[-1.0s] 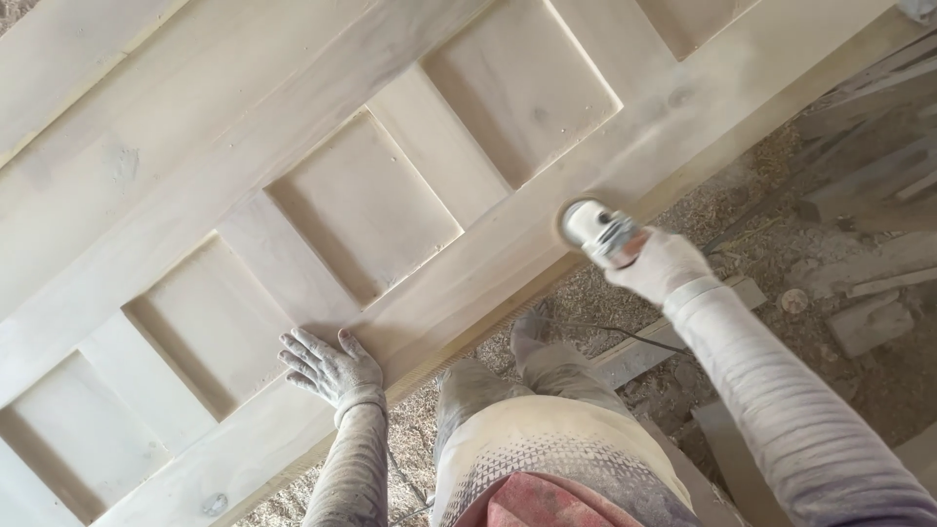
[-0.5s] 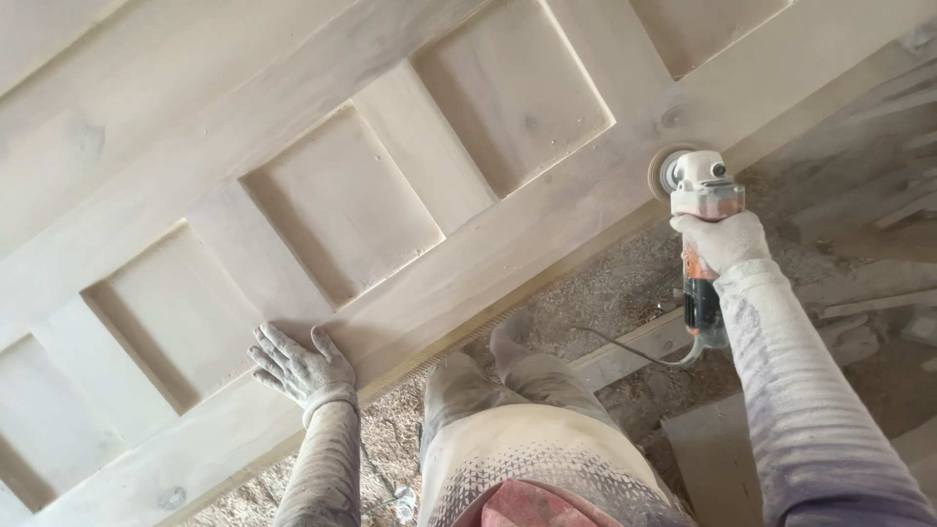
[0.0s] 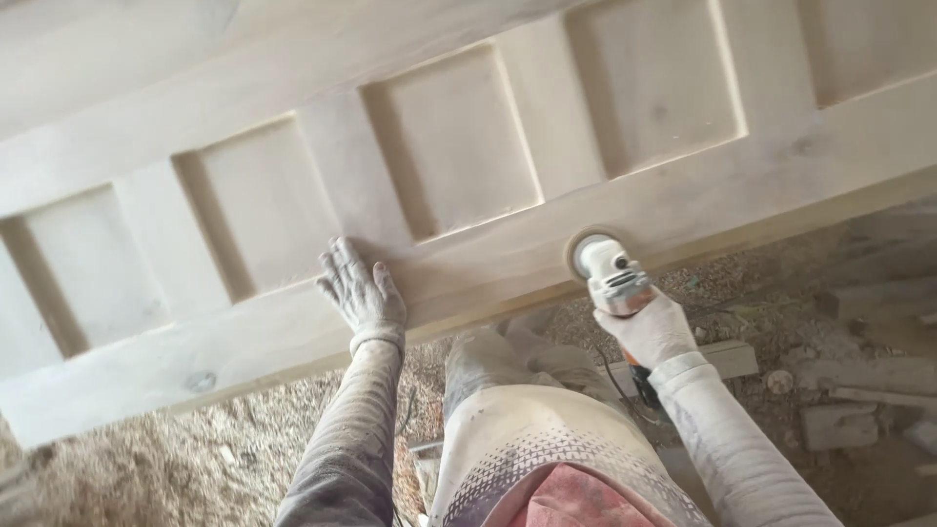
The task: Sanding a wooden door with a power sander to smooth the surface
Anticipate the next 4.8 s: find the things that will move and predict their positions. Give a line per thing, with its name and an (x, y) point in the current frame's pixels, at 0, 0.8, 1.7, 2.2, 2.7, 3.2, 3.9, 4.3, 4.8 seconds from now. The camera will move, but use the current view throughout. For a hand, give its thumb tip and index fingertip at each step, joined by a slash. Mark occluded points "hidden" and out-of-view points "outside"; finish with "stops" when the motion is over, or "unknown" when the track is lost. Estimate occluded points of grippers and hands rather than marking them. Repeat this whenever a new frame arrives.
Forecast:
orange and silver power sander: (622, 294) (474, 313) (779, 241) (799, 209) (686, 239) (600, 271) (843, 210) (658, 246) (714, 254)
left hand: (383, 268)/(342, 240) (326, 327)/(275, 311) (423, 267)/(378, 239) (415, 267)/(373, 239) (408, 264)/(368, 239) (405, 263)/(367, 237) (420, 259)/(386, 228) (422, 252)/(396, 224) (528, 248)/(532, 216)
right hand: (589, 315)/(618, 301) (465, 340)/(489, 313) (740, 256)/(777, 245) (744, 218)/(776, 218) (650, 265)/(675, 246) (586, 299)/(610, 276) (773, 215)/(811, 222) (624, 273)/(645, 264) (683, 283)/(707, 265)

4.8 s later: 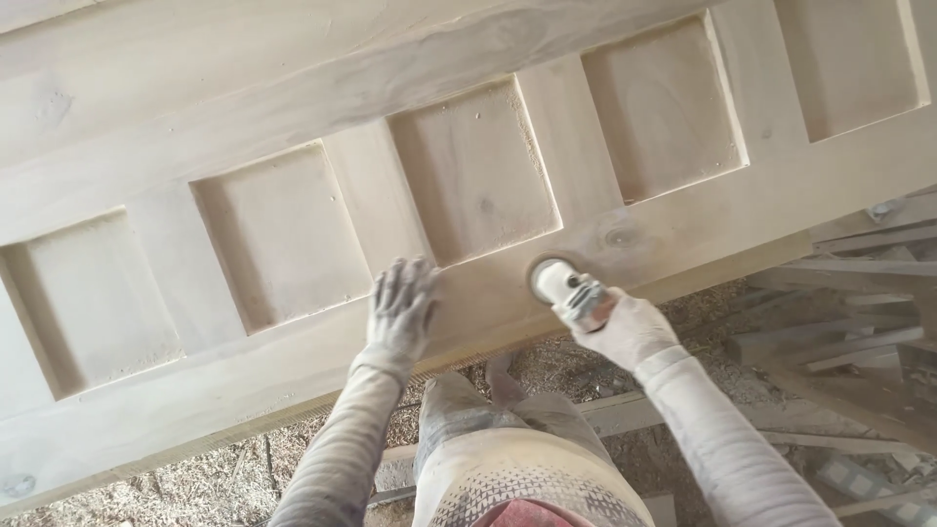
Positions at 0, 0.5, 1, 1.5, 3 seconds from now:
orange and silver power sander: (587, 306) (713, 260) (605, 305) (726, 236) (564, 319)
left hand: (433, 303)/(433, 274) (436, 290)/(443, 261) (441, 295)/(452, 265) (444, 292)/(450, 266) (229, 350)/(183, 383)
right hand: (560, 335)/(585, 316) (675, 263)/(698, 271) (580, 328)/(606, 313) (675, 249)/(711, 253) (552, 345)/(573, 328)

